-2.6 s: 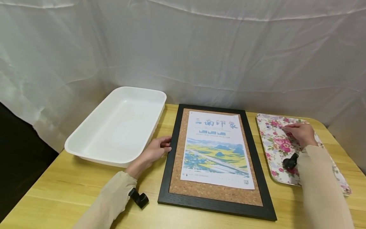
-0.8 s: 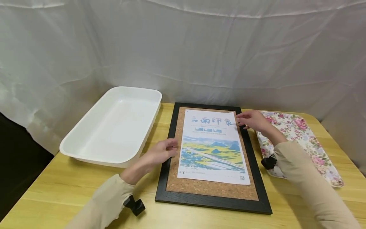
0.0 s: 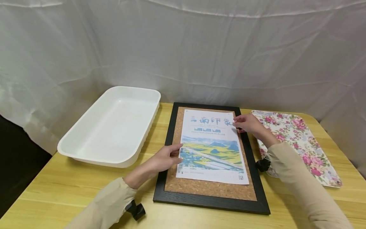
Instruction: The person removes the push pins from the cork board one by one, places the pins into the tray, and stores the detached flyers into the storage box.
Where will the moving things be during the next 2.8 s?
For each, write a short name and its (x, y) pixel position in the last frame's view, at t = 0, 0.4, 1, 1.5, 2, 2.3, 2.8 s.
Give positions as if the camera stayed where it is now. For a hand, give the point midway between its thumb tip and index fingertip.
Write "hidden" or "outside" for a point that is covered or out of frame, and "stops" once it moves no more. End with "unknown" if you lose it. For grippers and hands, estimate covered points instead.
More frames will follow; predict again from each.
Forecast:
landscape flyer: (210, 144) (210, 143) (209, 141) (209, 139) (206, 137) (204, 131) (199, 120)
left hand: (184, 151) (185, 150) (182, 149) (180, 148) (176, 146) (172, 142) (164, 133)
right hand: (233, 122) (233, 120) (234, 120) (233, 117) (232, 114) (231, 110) (227, 103)

